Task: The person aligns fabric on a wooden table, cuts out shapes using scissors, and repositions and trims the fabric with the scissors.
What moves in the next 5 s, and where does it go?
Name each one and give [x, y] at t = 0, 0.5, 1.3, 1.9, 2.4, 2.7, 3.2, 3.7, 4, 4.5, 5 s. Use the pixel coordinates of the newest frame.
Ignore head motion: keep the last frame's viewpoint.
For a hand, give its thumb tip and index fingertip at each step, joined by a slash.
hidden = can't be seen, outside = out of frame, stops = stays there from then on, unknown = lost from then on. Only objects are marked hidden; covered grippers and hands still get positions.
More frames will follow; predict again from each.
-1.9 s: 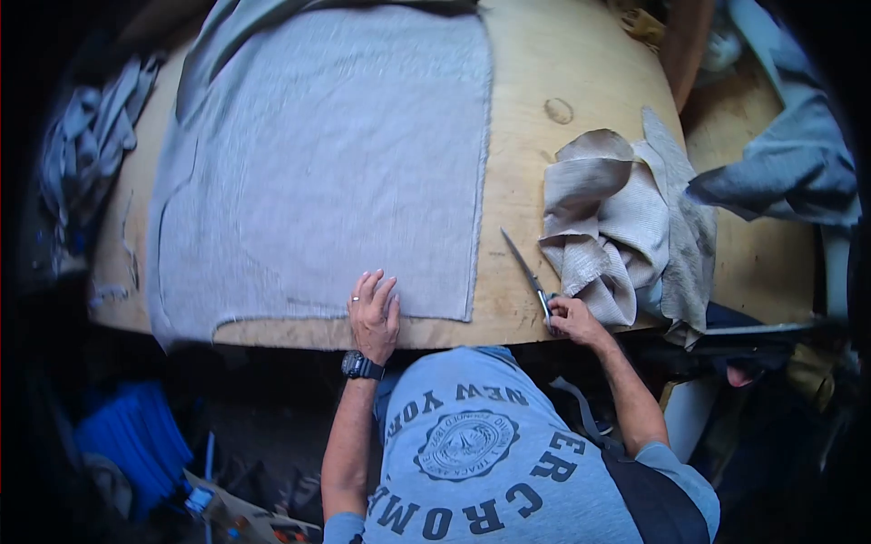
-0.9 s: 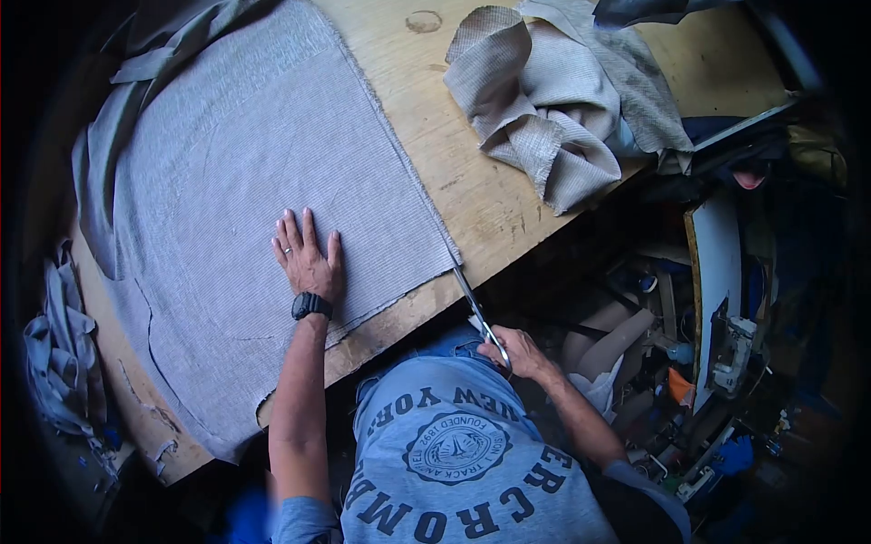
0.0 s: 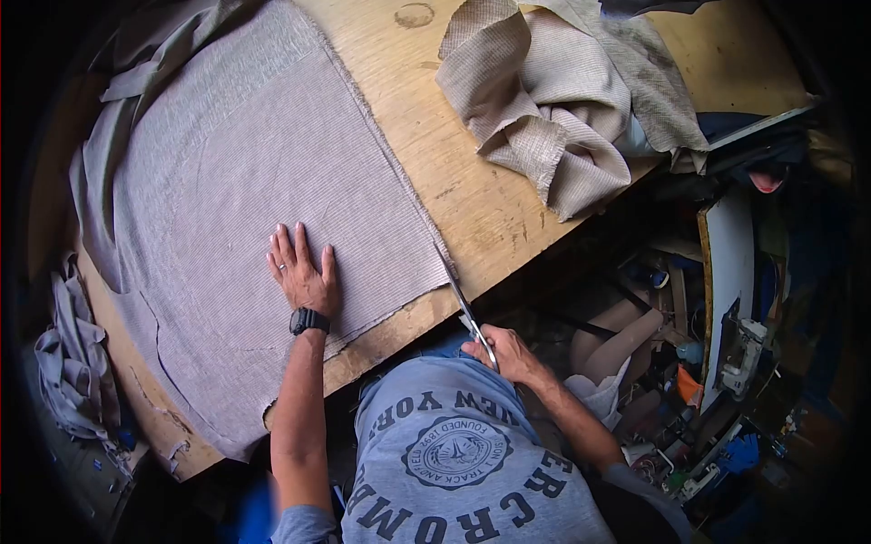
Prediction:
metal scissors: [464, 306] [465, 303] [452, 280] [443, 267] [445, 265] [442, 267] [444, 267] [445, 267] [437, 253] [434, 248] [434, 241]
right hand: [464, 350]/[486, 352] [464, 341]/[484, 344] [449, 319]/[473, 323] [442, 308]/[467, 312] [446, 302]/[463, 311] [438, 306]/[459, 307] [439, 308]/[465, 303] [442, 304]/[463, 309] [435, 295]/[457, 299] [432, 286]/[451, 290] [428, 279]/[448, 286]

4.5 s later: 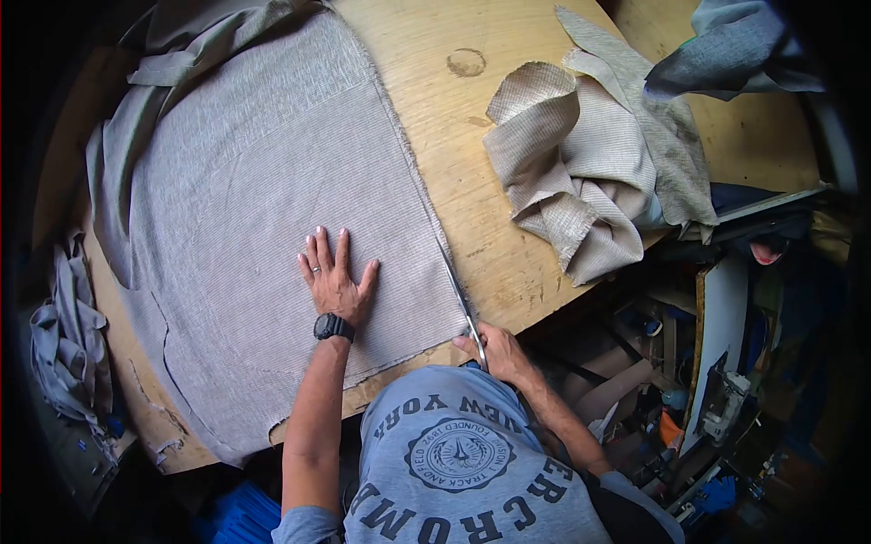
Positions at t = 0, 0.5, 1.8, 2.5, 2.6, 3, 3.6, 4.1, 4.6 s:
metal scissors: [463, 305] [463, 298] [447, 259] [433, 229] [431, 223] [425, 211] [420, 193] [416, 185] [407, 171]
right hand: [459, 340]/[473, 343] [455, 333]/[470, 339] [440, 294]/[456, 306] [423, 260]/[445, 273] [421, 257]/[445, 269] [414, 241]/[441, 260] [405, 221]/[432, 241] [402, 210]/[428, 229] [394, 194]/[423, 216]

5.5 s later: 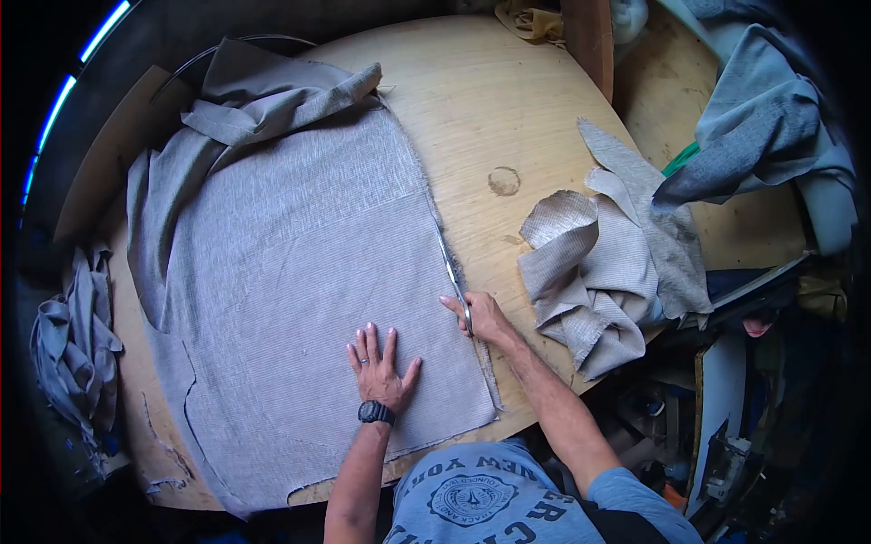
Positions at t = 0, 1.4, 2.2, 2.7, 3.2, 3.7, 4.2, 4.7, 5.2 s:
metal scissors: [453, 279] [444, 244] [445, 238] [535, 333] [518, 421] [553, 391] [505, 425] [494, 427] [490, 429]
frayed fabric strip: [487, 367] [487, 367] [487, 367] [504, 276] [496, 281] stops
left hand: [417, 362]/[391, 332] [417, 362]/[392, 333] [417, 363]/[392, 332] [414, 365]/[388, 337] [463, 426]/[461, 409] [481, 450]/[478, 446] [452, 444]/[459, 439] [441, 443]/[448, 439] [440, 444]/[448, 442]
right hand: [443, 296]/[459, 323] [433, 269]/[451, 286] [439, 256]/[456, 277] [538, 354]/[543, 373] [536, 449]/[544, 439] [581, 402]/[591, 383] [527, 439]/[541, 420] [517, 440]/[533, 419] [511, 442]/[528, 419]

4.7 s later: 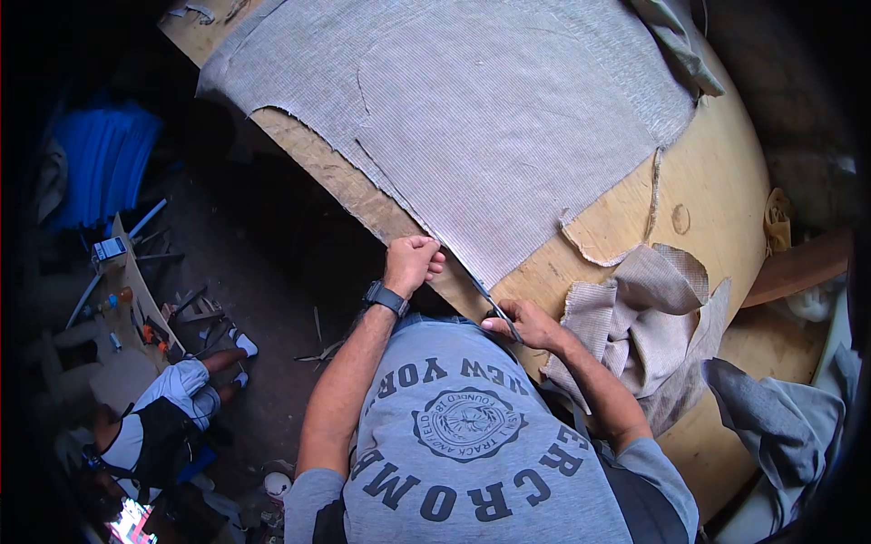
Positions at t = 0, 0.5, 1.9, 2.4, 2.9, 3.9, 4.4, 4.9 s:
metal scissors: [483, 292] [481, 288] [442, 246] [427, 233] [412, 214] [385, 186] [389, 193] [339, 200]
narrow grey fabric strip: hidden hidden [417, 227] [404, 222] [391, 215] [374, 213] [297, 184] [285, 84]
left hand: [436, 241]/[439, 248] [435, 240]/[438, 249] [418, 252]/[418, 259] [410, 256]/[409, 263] [401, 261]/[402, 268] [383, 271]/[385, 276] [247, 219]/[254, 223] [316, 131]/[325, 109]
right hand: [485, 324]/[505, 331] [482, 318]/[506, 325] [440, 274]/[462, 283] [422, 254]/[446, 271] [408, 242]/[432, 255] [381, 211]/[411, 225] [379, 218]/[408, 235] [311, 229]/[328, 257]

